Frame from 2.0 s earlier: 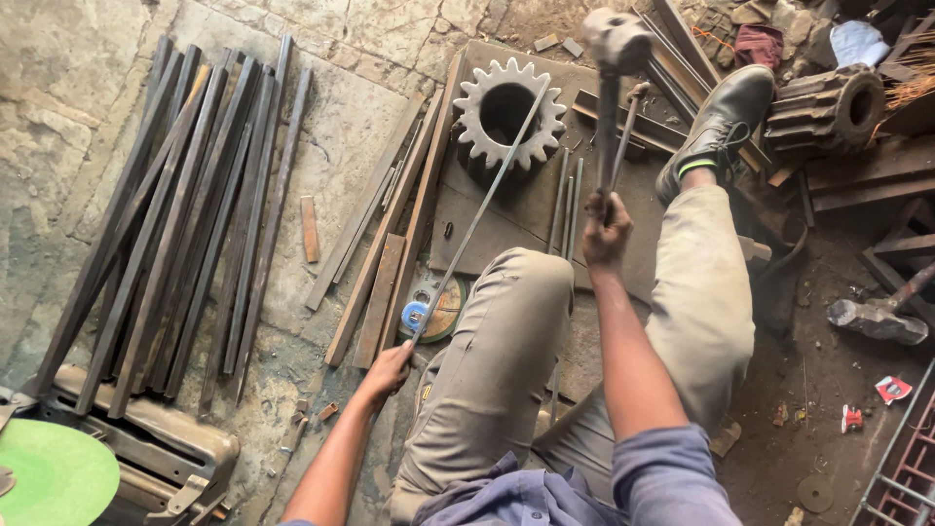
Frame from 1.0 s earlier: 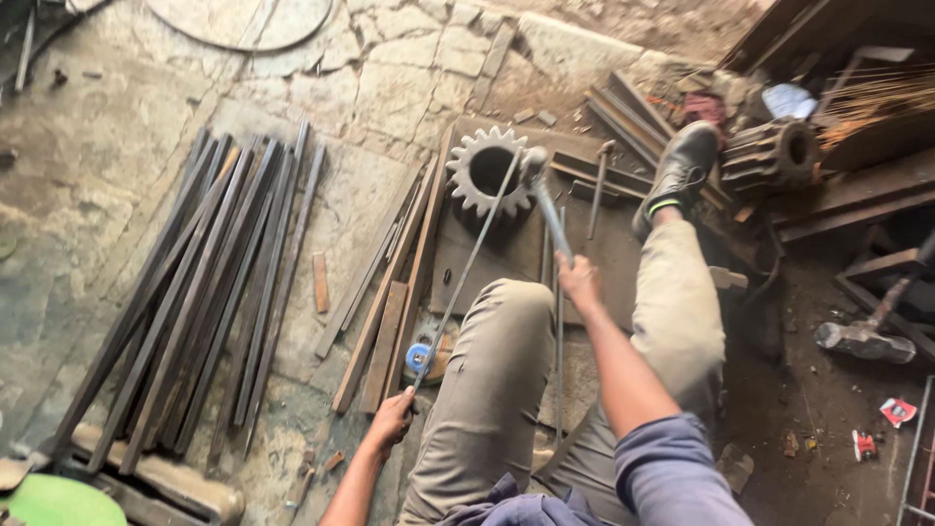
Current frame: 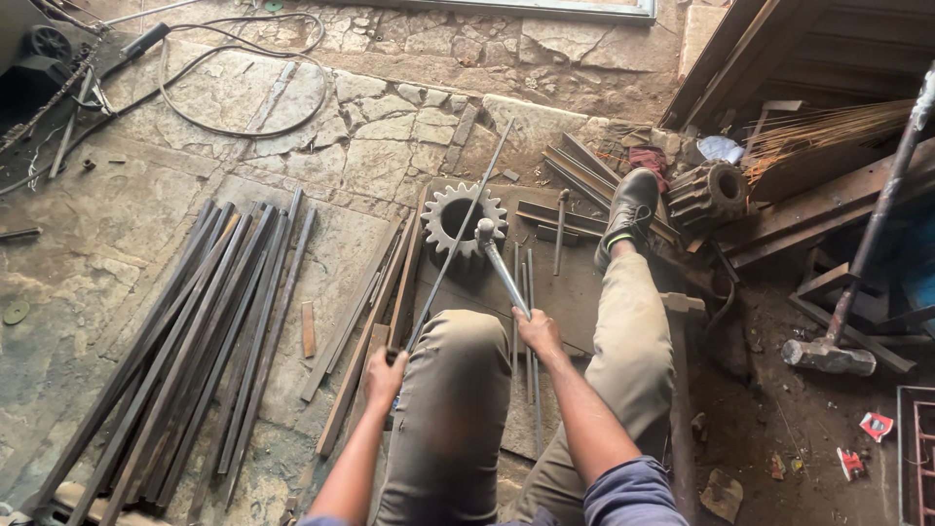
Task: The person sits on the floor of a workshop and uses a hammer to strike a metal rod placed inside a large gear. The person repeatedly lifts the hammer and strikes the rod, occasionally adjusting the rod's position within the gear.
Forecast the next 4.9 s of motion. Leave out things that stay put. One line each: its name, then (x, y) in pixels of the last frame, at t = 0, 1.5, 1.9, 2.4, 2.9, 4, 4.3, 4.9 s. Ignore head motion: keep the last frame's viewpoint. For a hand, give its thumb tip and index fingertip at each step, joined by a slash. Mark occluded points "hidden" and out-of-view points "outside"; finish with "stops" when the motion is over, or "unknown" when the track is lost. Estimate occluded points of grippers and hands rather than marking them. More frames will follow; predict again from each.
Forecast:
left hand: (406, 353)/(394, 355) (424, 430)/(431, 430) (428, 423)/(437, 413) (430, 417)/(439, 411) (426, 409)/(434, 411) (392, 322)/(383, 328) (414, 310)/(394, 302) (419, 334)/(417, 338)

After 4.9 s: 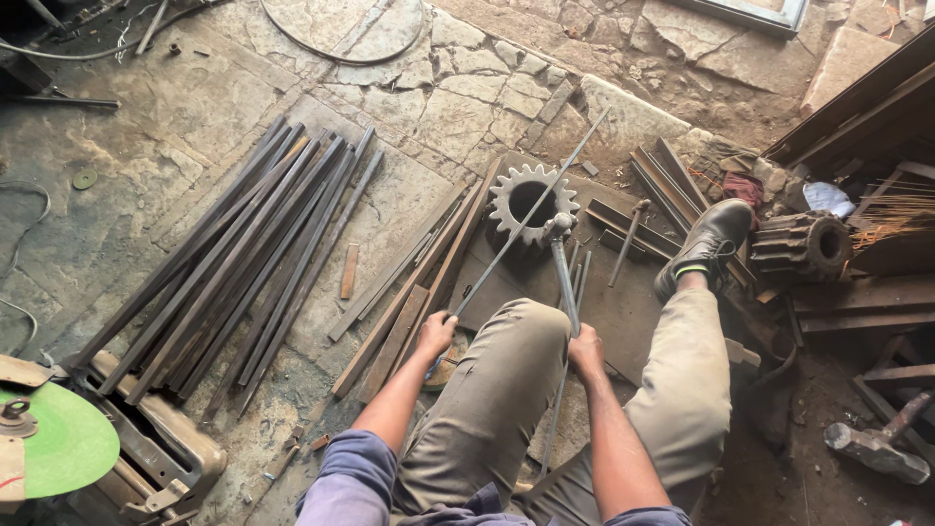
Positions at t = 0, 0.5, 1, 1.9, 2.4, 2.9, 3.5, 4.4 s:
thin metal rod: (526, 218) (520, 230) (516, 236) (554, 226) (565, 220) (568, 214) (575, 210) (581, 215)
left hand: (458, 315)/(453, 318) (443, 333)/(443, 339) (434, 328)/(440, 334) (525, 289)/(550, 287) (544, 282)/(575, 277) (549, 272)/(572, 269) (563, 262)/(585, 271) (575, 271)/(602, 273)

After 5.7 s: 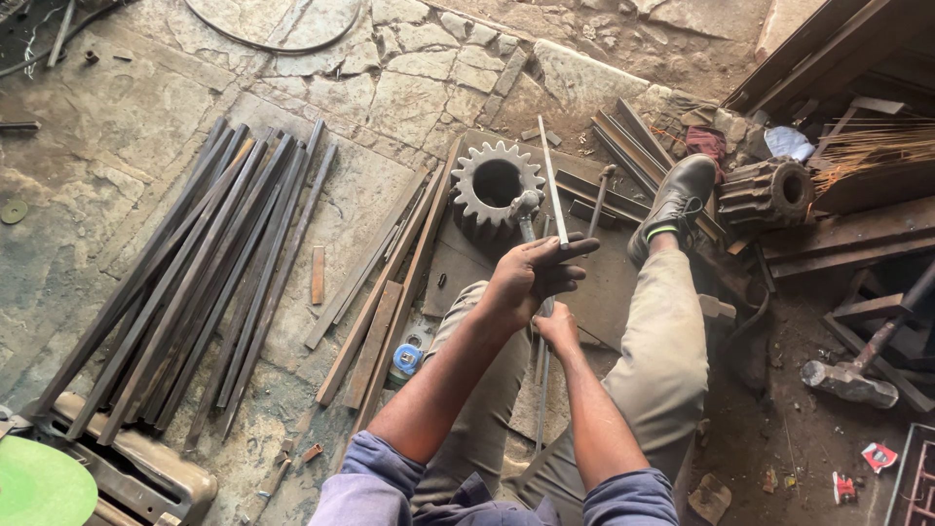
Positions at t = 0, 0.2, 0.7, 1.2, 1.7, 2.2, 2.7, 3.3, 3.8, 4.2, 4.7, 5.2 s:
metal-handled hammer: (527, 231) (527, 233) (527, 232) (526, 231) (527, 231) (529, 230) (526, 223) (548, 244) (538, 224) (603, 157) (553, 227) (519, 275)
thin metal rod: (552, 181) (552, 183) (555, 176) (557, 169) (561, 150) (558, 138) (545, 130) (514, 192) (516, 202) (493, 250) (468, 295) (406, 247)
left hand: (552, 238)/(577, 239) (555, 243)/(579, 239) (555, 234)/(575, 234) (558, 224)/(574, 231) (569, 203)/(594, 218) (569, 203)/(595, 210) (562, 202)/(590, 208) (477, 293)/(482, 304) (470, 312)/(476, 323) (415, 378)/(412, 392) (385, 426)/(379, 447) (385, 351)/(372, 360)
right hand: (535, 316)/(543, 313) (535, 317)/(542, 311) (531, 318)/(542, 315) (531, 319)/(543, 315) (532, 320)/(547, 321) (538, 317)/(551, 317) (542, 326)/(550, 333) (546, 309)/(547, 317) (561, 278)/(565, 303) (605, 233)/(596, 250) (552, 282)/(562, 300) (524, 345)/(521, 337)

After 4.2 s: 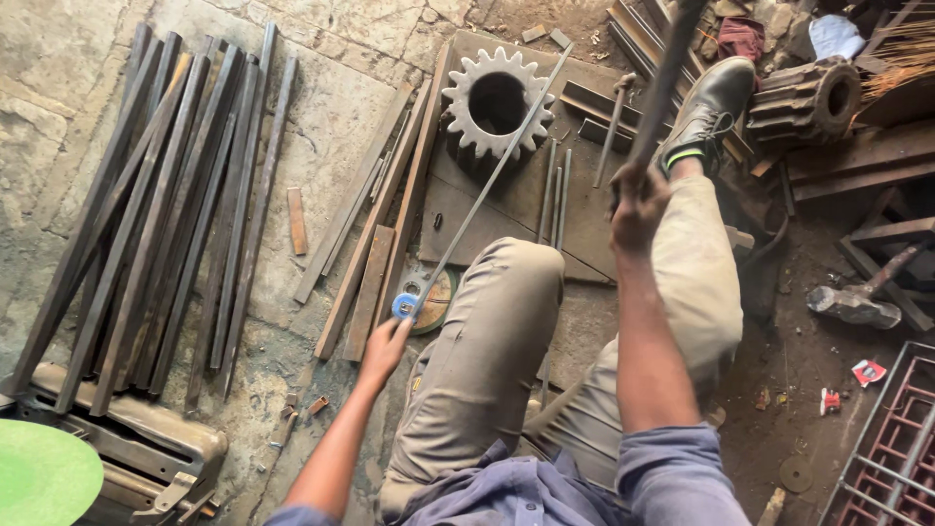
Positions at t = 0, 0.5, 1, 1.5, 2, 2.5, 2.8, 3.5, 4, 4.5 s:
metal-handled hammer: (660, 95) (567, 167) (518, 231) (522, 232) (532, 286) stops
thin metal rod: (489, 183) (461, 235) (384, 185) (370, 171) (339, 139) stops
thin metal rod: (560, 241) (560, 241) (560, 241) (560, 241) (560, 241) (561, 272) (559, 269) (587, 247) (749, 195) (711, 202)
left hand: (408, 321)/(406, 333) (381, 371)/(377, 388) (371, 296)/(358, 302) (365, 172)/(324, 142) (561, 190)/(544, 154) (532, 210)/(522, 175) (537, 208)/(526, 172) (538, 227)/(528, 192) (577, 308)/(563, 286) (562, 287)/(556, 309)
right hand: (632, 172)/(615, 188) (555, 211)/(564, 229) (523, 281)/(518, 269) (524, 291)/(516, 293) (548, 286)/(560, 286) (544, 298)/(554, 297) (537, 294)/(546, 291) (565, 231)/(561, 226) (686, 162)/(680, 158) (642, 178)/(642, 167)

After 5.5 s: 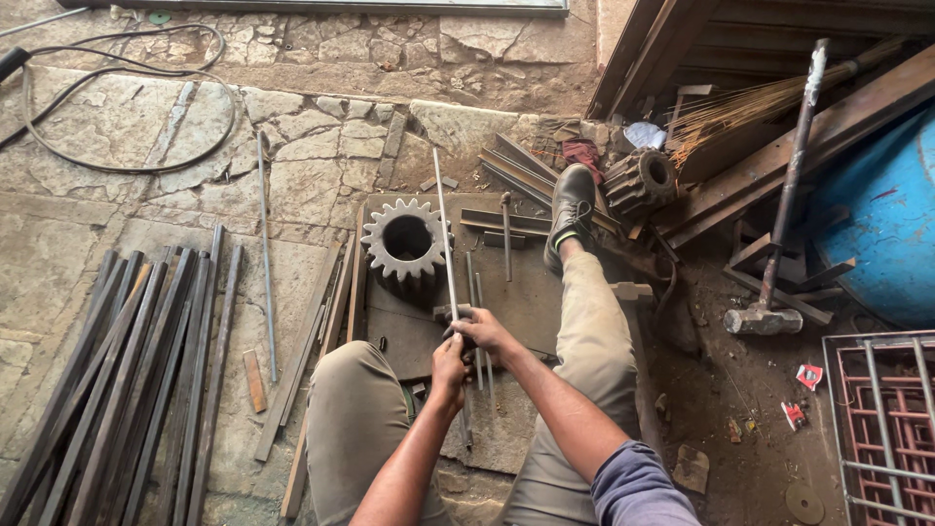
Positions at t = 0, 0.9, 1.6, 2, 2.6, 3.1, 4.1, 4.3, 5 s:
thin metal rod: (447, 248) (465, 274) stops
left hand: (457, 333)/(472, 338) (494, 370)/(480, 321) (501, 375)/(478, 320) (499, 376)/(477, 320) (500, 375)/(477, 319) (499, 374)/(478, 319) (498, 374)/(489, 331) (499, 375)/(500, 349) (502, 374)/(501, 350)
right hand: (454, 322)/(448, 318) (470, 295)/(465, 293) stops

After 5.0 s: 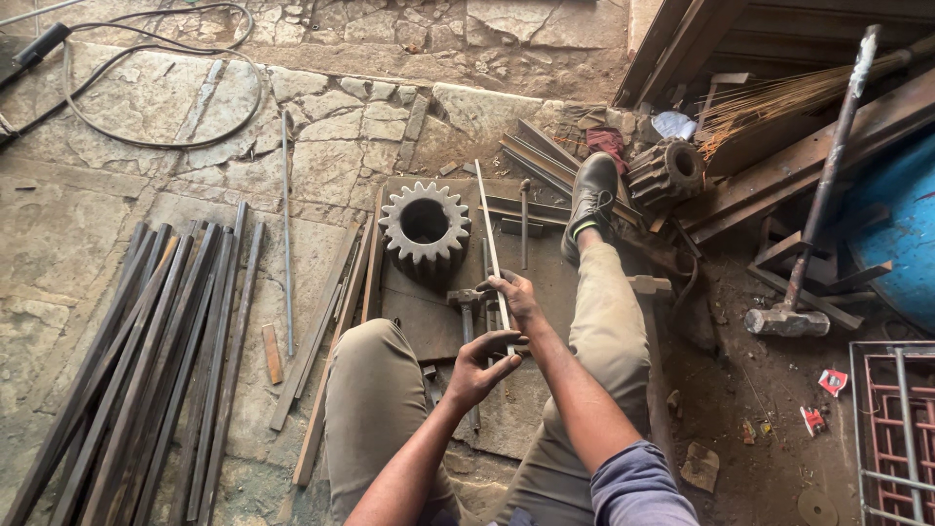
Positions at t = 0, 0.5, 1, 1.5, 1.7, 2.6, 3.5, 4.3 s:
thin metal rod: (494, 257) (493, 257) (493, 257) (483, 247) (480, 245) (476, 243) (467, 210) (470, 184)
left hand: (519, 360)/(519, 336) (518, 361)/(518, 338) (519, 360)/(519, 339) (513, 350)/(519, 338) (510, 346)/(515, 336) (501, 339)/(504, 321) (473, 265)/(485, 244) (480, 213)/(507, 228)
right hand: (492, 279)/(487, 275) (492, 280)/(486, 276) (493, 282)/(487, 278) (496, 274)/(490, 260) (498, 272)/(490, 260) (500, 274)/(483, 273) (477, 353)/(489, 343) (478, 385)/(487, 377)

